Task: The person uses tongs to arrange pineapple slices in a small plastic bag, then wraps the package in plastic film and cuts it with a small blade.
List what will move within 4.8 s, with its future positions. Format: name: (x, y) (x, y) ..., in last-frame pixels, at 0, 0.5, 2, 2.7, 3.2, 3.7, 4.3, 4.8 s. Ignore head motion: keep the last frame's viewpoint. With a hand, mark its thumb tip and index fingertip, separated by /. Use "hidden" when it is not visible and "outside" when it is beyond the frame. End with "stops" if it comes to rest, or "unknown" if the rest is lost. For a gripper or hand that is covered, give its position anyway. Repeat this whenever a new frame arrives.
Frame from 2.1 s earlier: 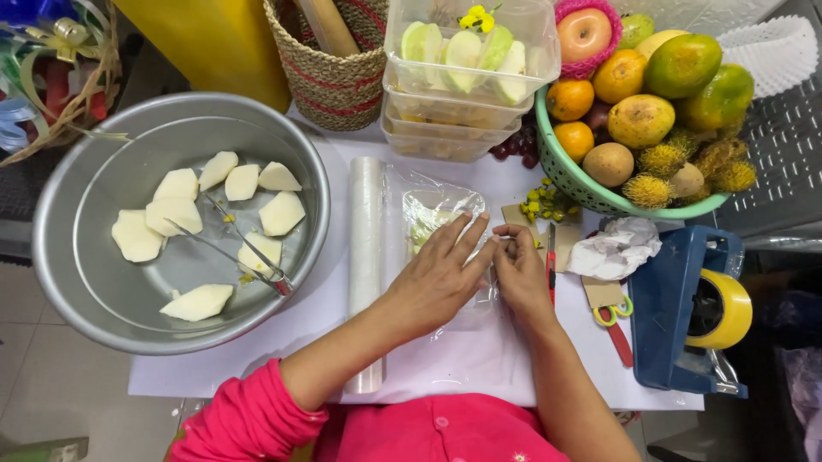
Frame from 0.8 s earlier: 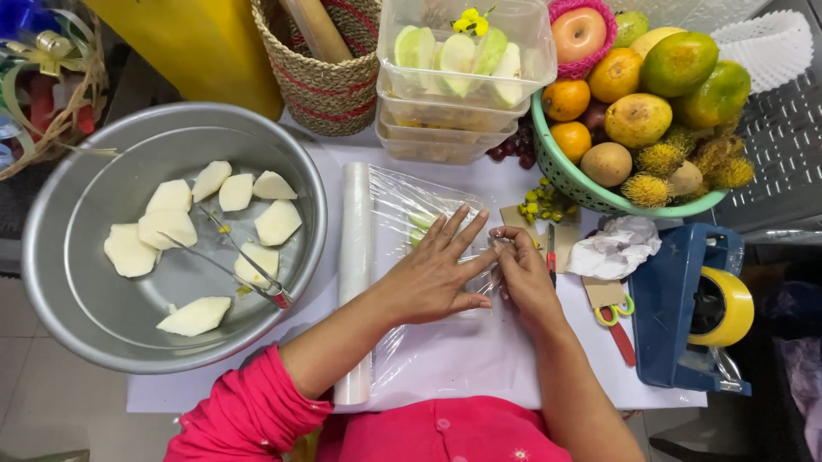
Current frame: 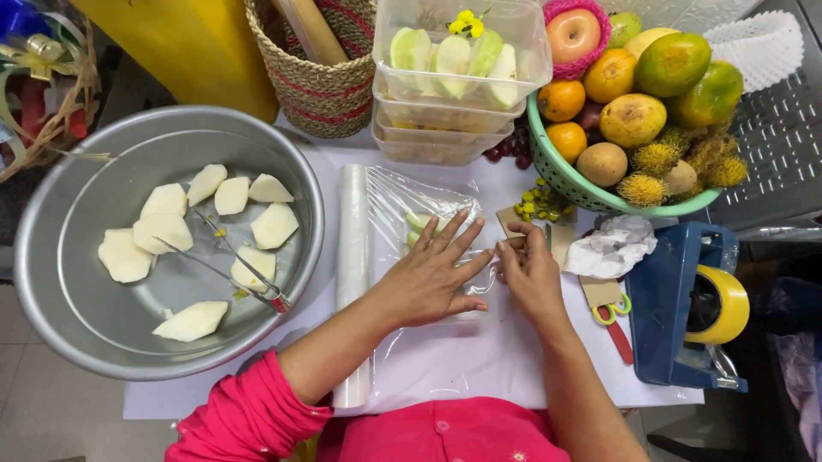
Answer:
right hand: (501, 245)/(507, 229) (498, 276)/(506, 250) (360, 405)/(337, 394) (497, 246)/(494, 225) (756, 332)/(772, 324) (717, 348)/(720, 354) (743, 356)/(743, 361) (737, 391)/(725, 399)

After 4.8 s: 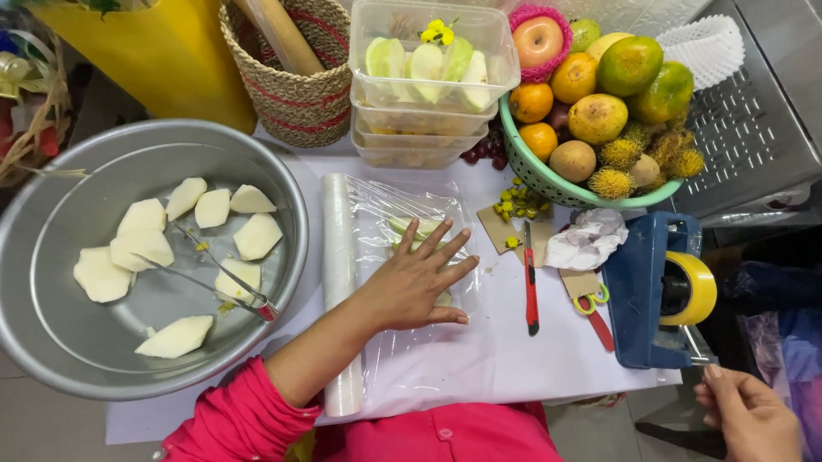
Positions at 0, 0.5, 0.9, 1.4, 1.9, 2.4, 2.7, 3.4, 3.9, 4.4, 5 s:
right hand: (710, 368)/(700, 377) (699, 361)/(696, 372) (697, 365)/(700, 372) (704, 364)/(695, 373) (698, 363)/(700, 369) (698, 363)/(706, 373) (695, 362)/(701, 376) (593, 293)/(588, 283) (491, 242)/(488, 209) (473, 246)/(461, 210) (468, 243)/(475, 234)

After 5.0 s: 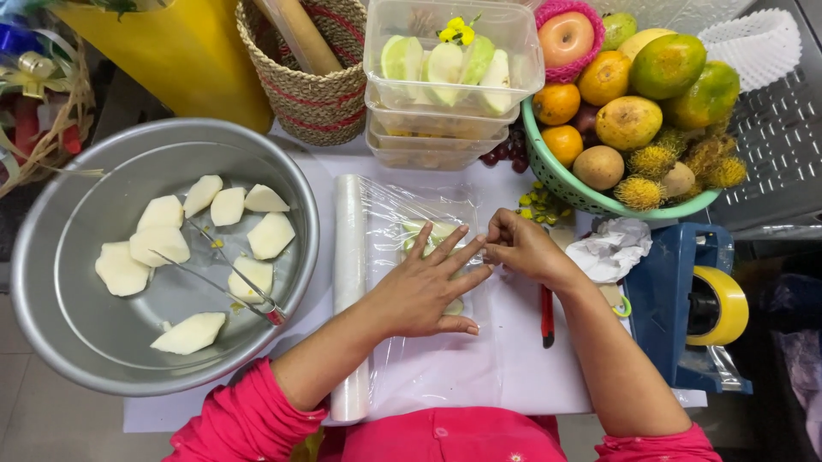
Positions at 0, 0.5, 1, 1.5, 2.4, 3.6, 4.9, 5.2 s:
red utility knife: (547, 311) (547, 311) (547, 311) (547, 311) (547, 311) (517, 308) (472, 284) (476, 272)
left hand: (480, 335)/(491, 269) (480, 336)/(490, 272) (480, 336)/(492, 270) (481, 336)/(492, 269) (455, 291)/(453, 230) (356, 313)/(356, 264) (372, 316)/(374, 267) (387, 318)/(377, 275)
right hand: (482, 249)/(489, 240) (482, 250)/(476, 247) (485, 250)/(476, 249) (501, 253)/(482, 237) (476, 273)/(472, 243) (530, 295)/(529, 283) (489, 277)/(490, 242) (504, 262)/(500, 239)

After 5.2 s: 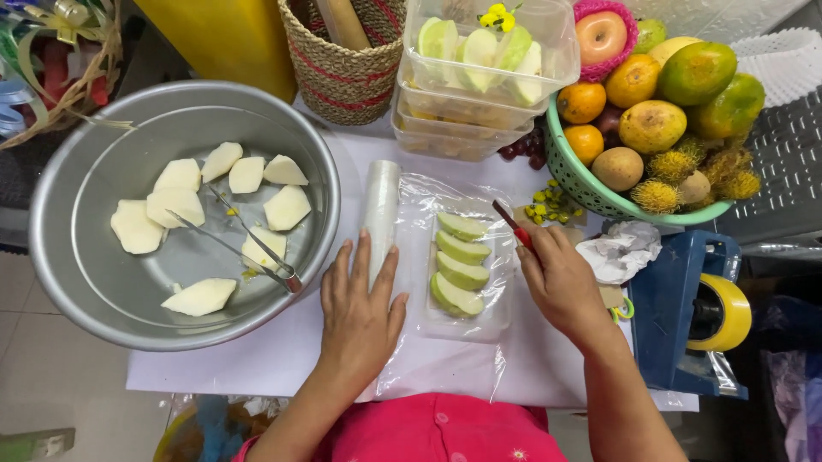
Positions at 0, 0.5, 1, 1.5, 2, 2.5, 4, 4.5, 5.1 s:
red utility knife: (521, 235) (417, 220) (359, 149) (361, 139) (354, 129) (368, 96) (360, 133) (431, 243) (432, 326)
left hand: (401, 293)/(395, 250) (441, 350)/(430, 295) (440, 350)/(427, 294) (439, 351)/(427, 293) (442, 352)/(426, 289) (443, 352)/(427, 290) (442, 351)/(429, 285) (418, 320)/(419, 275) (402, 225)/(435, 213)
right hand: (519, 250)/(517, 227) (488, 218)/(458, 216) (441, 194)/(439, 204) (423, 203)/(436, 209) (418, 200)/(435, 205) (414, 165)/(426, 164) (459, 179)/(440, 169) (487, 257)/(471, 231) (472, 304)/(452, 283)

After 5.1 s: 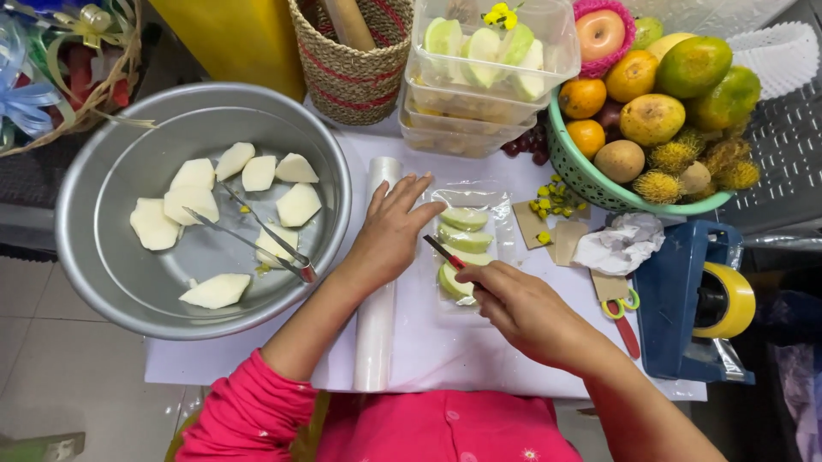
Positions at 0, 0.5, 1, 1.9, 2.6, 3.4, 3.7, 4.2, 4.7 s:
roll of plastic film: (378, 277) (377, 276) (376, 272) (374, 276) (376, 277) (379, 278) (378, 277) (382, 272) (385, 255)
red utility knife: (457, 264) (468, 305) (441, 284) (429, 285) (442, 389) (556, 393) (530, 244) (528, 239) (534, 234)
left hand: (410, 220)/(442, 208) (407, 214)/(440, 205) (406, 221)/(441, 218) (418, 218)/(437, 211) (416, 214)/(440, 208) (412, 212)/(443, 196) (419, 217)/(441, 204) (394, 215)/(426, 165) (407, 180)/(419, 163)
right hand: (480, 292)/(460, 273) (487, 321)/(441, 282) (425, 285)/(419, 263) (417, 286)/(416, 268) (426, 384)/(425, 376) (538, 410)/(510, 384) (510, 255)/(513, 228) (514, 249)/(514, 224) (514, 246)/(523, 218)

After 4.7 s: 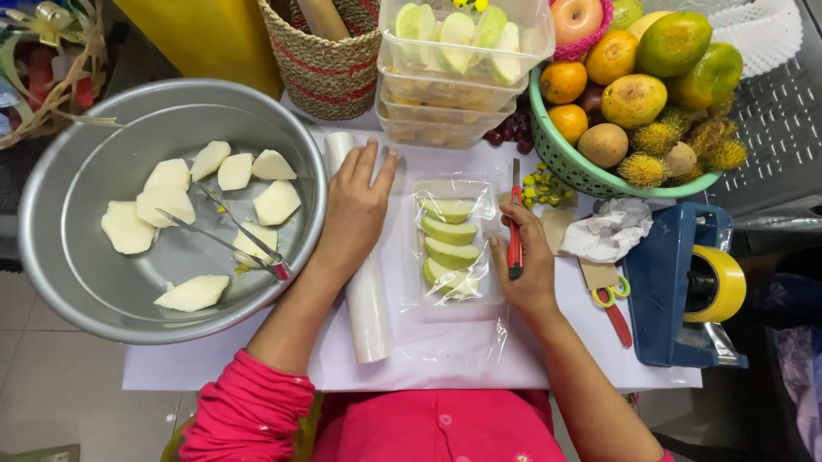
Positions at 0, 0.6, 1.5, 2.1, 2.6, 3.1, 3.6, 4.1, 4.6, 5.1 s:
red utility knife: (515, 223) (512, 222) (567, 266) (532, 303) (537, 298) (554, 290) (501, 338) (493, 339) (496, 333) (487, 318)
left hand: (383, 173)/(394, 155) (443, 233)/(412, 192) (439, 336)/(417, 280) (412, 333)/(404, 294) (416, 335)/(391, 289) (408, 332)/(400, 284) (415, 319)/(419, 300) (407, 317)/(398, 295) (421, 320)/(429, 296) (419, 321)/(420, 289)
right hand: (495, 236)/(503, 207) (493, 228)/(508, 198) (530, 332)/(563, 244) (506, 327)/(514, 305) (514, 324)/(524, 303) (558, 314)/(553, 301) (492, 355)/(486, 324) (488, 338)/(482, 335) (493, 341)/(485, 320) (492, 326)/(492, 316)

